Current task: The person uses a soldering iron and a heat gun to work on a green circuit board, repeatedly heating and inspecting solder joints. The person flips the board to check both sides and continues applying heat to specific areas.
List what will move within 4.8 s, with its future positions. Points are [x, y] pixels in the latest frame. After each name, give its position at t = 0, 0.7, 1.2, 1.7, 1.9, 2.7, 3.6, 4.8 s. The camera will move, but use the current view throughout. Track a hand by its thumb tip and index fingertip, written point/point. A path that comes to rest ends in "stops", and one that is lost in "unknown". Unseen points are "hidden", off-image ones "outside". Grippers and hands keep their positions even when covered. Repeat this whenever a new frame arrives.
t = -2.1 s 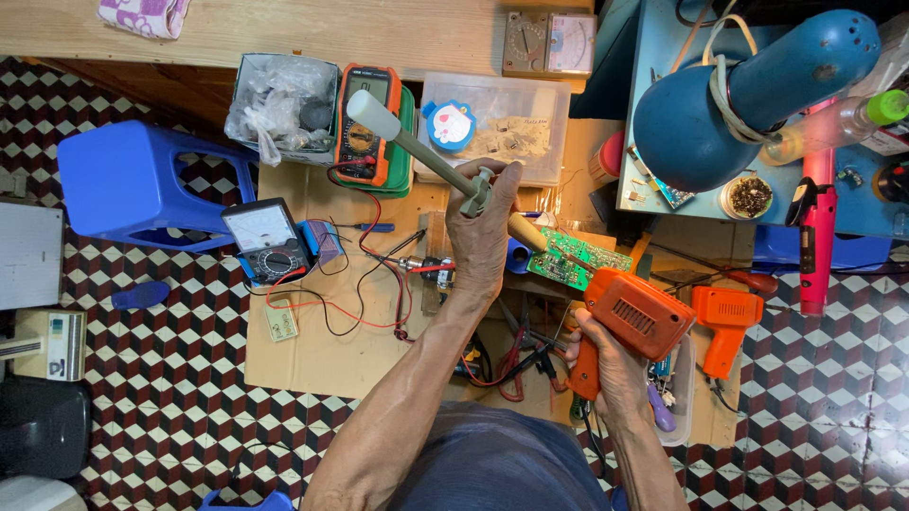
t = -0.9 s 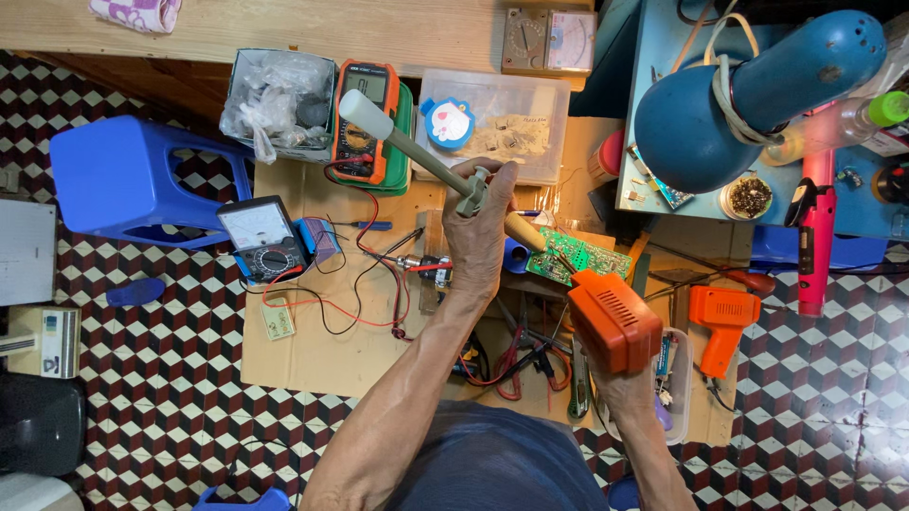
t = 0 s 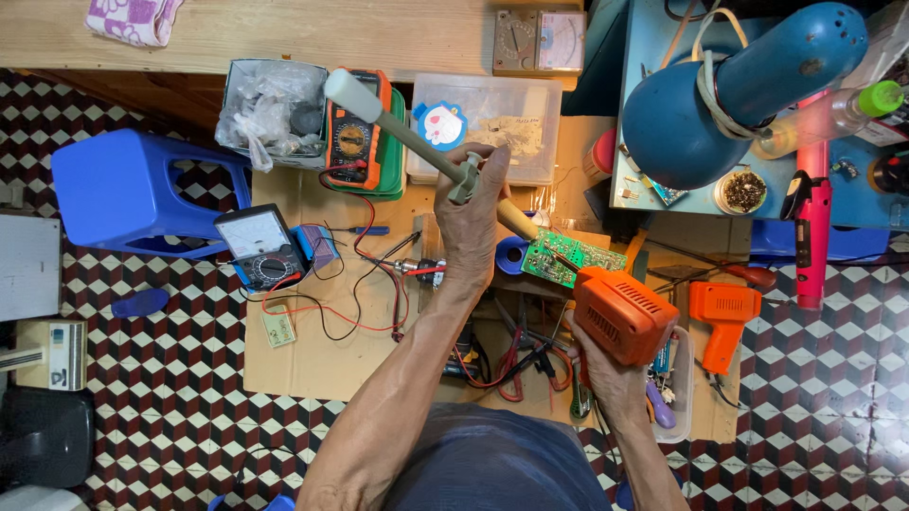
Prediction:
grey and beige desoldering pump: [446, 168] [445, 171] [443, 174] [453, 173] [454, 170] [458, 173] [405, 242] [397, 248]
large orange soldering gun: [623, 315] [621, 320] [619, 323] [615, 327] [615, 327] [620, 329] [734, 388] [791, 282]
left hand: [502, 159]/[492, 156] [500, 162]/[492, 160] [502, 165]/[494, 161] [511, 165]/[504, 161] [514, 163]/[505, 162] [519, 163]/[504, 173] [450, 235]/[446, 233] [437, 235]/[435, 235]
right hand: [572, 329]/[604, 293] [576, 342]/[601, 301] [577, 345]/[600, 304] [587, 353]/[590, 329] [591, 354]/[589, 331] [593, 349]/[578, 329] [675, 367]/[687, 354] [730, 265]/[771, 254]

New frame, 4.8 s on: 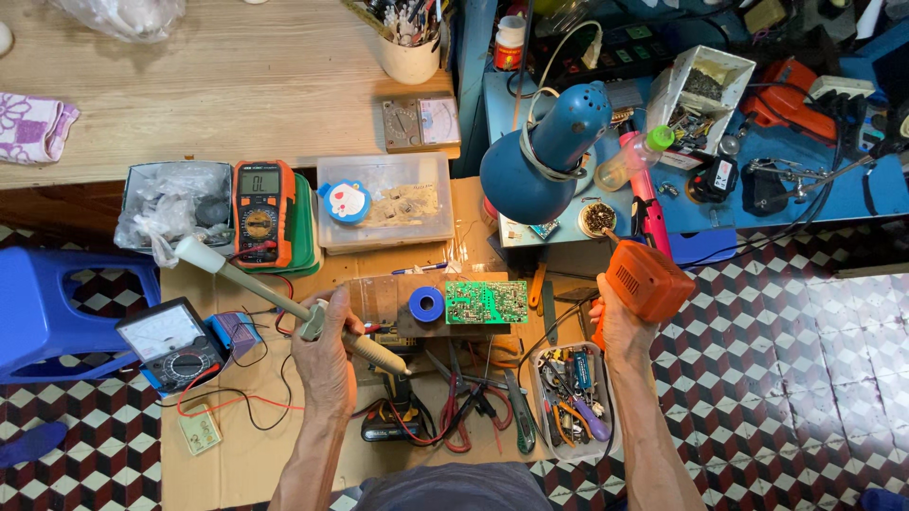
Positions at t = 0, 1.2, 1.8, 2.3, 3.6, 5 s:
grey and beige desoldering pump: [304, 314] [332, 285] [343, 265] [428, 403] [361, 287] [362, 259]
large orange soldering gun: [646, 282] [554, 368] [540, 362] [638, 356] [549, 376] [536, 369]
left hand: [340, 294]/[341, 296] [380, 273]/[371, 266] [394, 250]/[382, 247] [446, 415]/[449, 382] [404, 281]/[397, 272] [411, 245]/[400, 244]
right hand: [600, 278]/[628, 264] [509, 384]/[513, 370] [497, 376]/[498, 378] [580, 359]/[580, 339] [509, 391]/[514, 382] [498, 398]/[493, 377]

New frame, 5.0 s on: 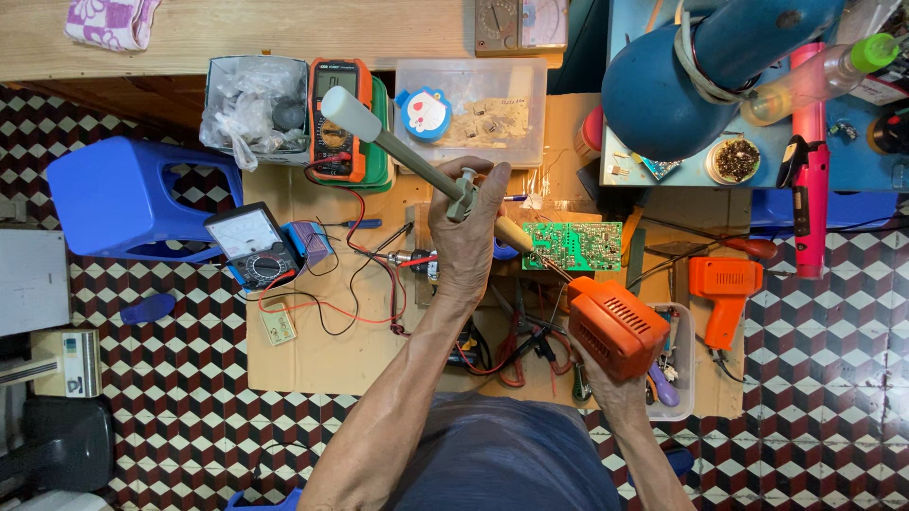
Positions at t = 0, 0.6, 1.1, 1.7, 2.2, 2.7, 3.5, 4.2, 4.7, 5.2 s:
grey and beige desoldering pump: [445, 185] [437, 183] [440, 180] [436, 183] [427, 178] [429, 182] [426, 184] [429, 185] [428, 188] [435, 183]
right hand: [568, 349]/[566, 327] [572, 341]/[575, 328] [574, 339]/[579, 330] [593, 340]/[601, 329] [587, 344]/[600, 341] [594, 351]/[595, 336] [589, 348]/[590, 332] [587, 343]/[577, 327] [590, 349]/[581, 331] [581, 343]/[584, 322]

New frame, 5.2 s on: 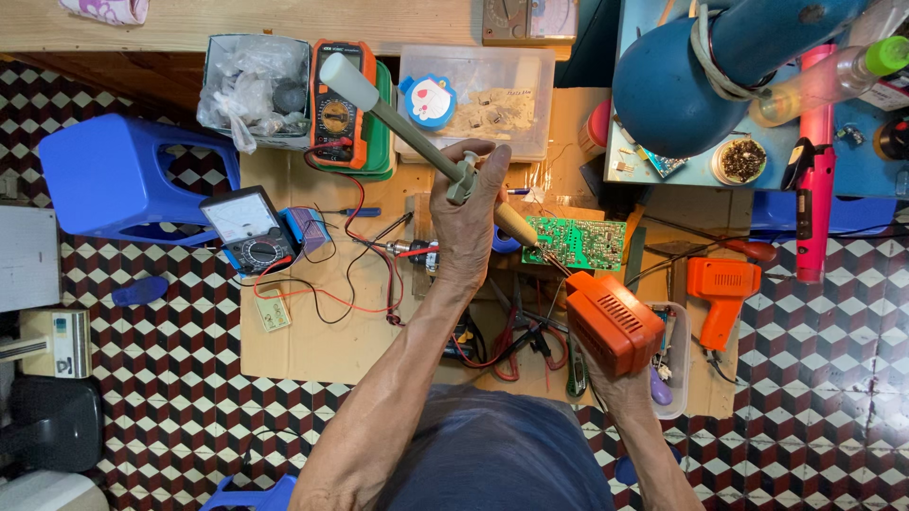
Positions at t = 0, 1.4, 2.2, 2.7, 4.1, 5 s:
grey and beige desoldering pump: [445, 166] [378, 246] stops
large orange soldering gun: [614, 322] [654, 410] [646, 373] [647, 365] [664, 380] [664, 380]
green circuit board: [574, 243] [574, 243] [574, 243] [574, 243] [691, 272] [586, 322]
left hand: [504, 160]/[493, 153] [412, 241]/[397, 242] [546, 252]/[544, 240] [548, 230]/[539, 227] [516, 251]/[499, 201] [549, 304]/[541, 258]
right hand: [579, 339]/[582, 318] [639, 420]/[662, 400] [655, 397]/[697, 374] [658, 363]/[697, 337] [687, 267]/[693, 252] [620, 295]/[575, 283]

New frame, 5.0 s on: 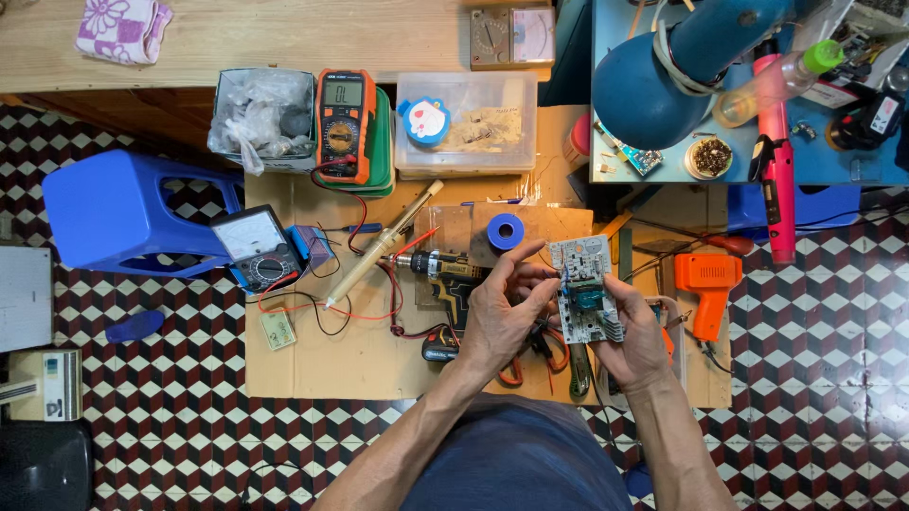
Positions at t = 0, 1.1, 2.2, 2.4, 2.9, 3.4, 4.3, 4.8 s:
green circuit board: [587, 290] [575, 268] [565, 256] [561, 254] [565, 256] [568, 263] [556, 243] [561, 240]
left hand: [551, 287]/[540, 246] [558, 265]/[562, 256] [531, 259]/[540, 253] [530, 255]/[539, 248] [531, 258]/[541, 252] [534, 262]/[544, 257] [524, 242]/[533, 236] [524, 244]/[532, 237]
right hand: [614, 279]/[572, 272] [573, 289]/[574, 253] [544, 290]/[573, 240] [543, 285]/[569, 244] [545, 288]/[575, 241] [548, 289]/[580, 249] [603, 255]/[643, 208] [606, 248]/[604, 235]

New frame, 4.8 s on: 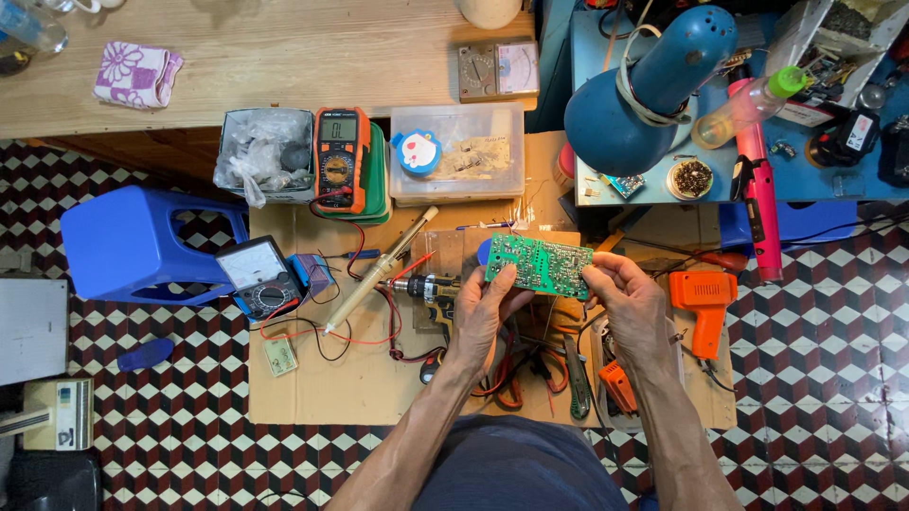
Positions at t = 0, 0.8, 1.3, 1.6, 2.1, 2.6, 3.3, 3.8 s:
green circuit board: [540, 265] [564, 302] [560, 300] [562, 291] [568, 268] [569, 256] [567, 265] [567, 269]
left hand: [507, 269]/[516, 262] [531, 335]/[541, 313] [524, 331]/[536, 308] [517, 330]/[533, 291] [577, 289]/[561, 252] [577, 273]/[558, 252] [576, 291]/[561, 252] [565, 293]/[554, 254]
right hand: [588, 271]/[587, 257] [608, 272]/[601, 246] [608, 279]/[603, 255] [613, 272]/[610, 247] [613, 258]/[609, 238] [612, 245]/[603, 232] [598, 251]/[591, 243] [612, 247]/[597, 238]

